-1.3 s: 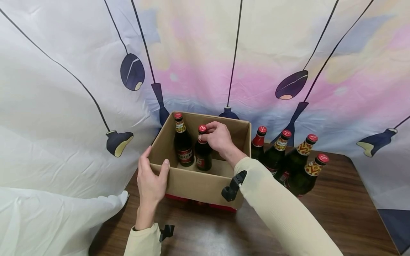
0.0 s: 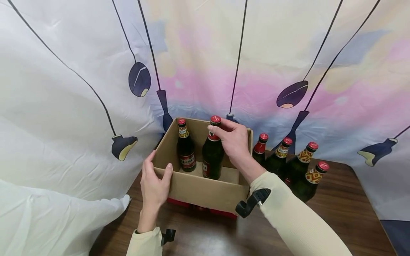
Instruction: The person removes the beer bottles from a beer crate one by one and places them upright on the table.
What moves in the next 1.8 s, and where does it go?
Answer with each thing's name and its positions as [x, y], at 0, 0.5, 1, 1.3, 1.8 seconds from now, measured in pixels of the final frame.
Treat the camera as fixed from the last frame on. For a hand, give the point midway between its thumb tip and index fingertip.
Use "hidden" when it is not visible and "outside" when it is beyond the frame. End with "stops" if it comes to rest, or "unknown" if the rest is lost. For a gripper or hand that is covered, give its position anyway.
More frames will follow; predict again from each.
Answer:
green beer bottle with red neck label: [213, 151] [223, 152] [235, 142] [247, 132] [272, 120]
right hand: [206, 122] [216, 120] [233, 100] [248, 83] [281, 60]

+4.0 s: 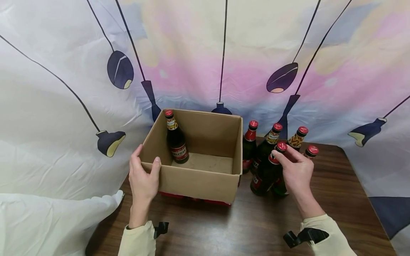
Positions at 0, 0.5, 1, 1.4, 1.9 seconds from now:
right hand: [273, 148] [274, 147] [279, 139] [265, 120] [217, 112]

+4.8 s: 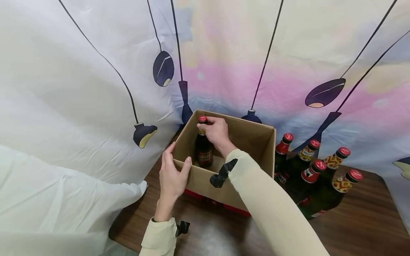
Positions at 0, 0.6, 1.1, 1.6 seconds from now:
green beer bottle with yellow neck label: [204, 144] [202, 142] [216, 146] [239, 140]
right hand: [194, 121] [193, 114] [208, 118] [232, 104]

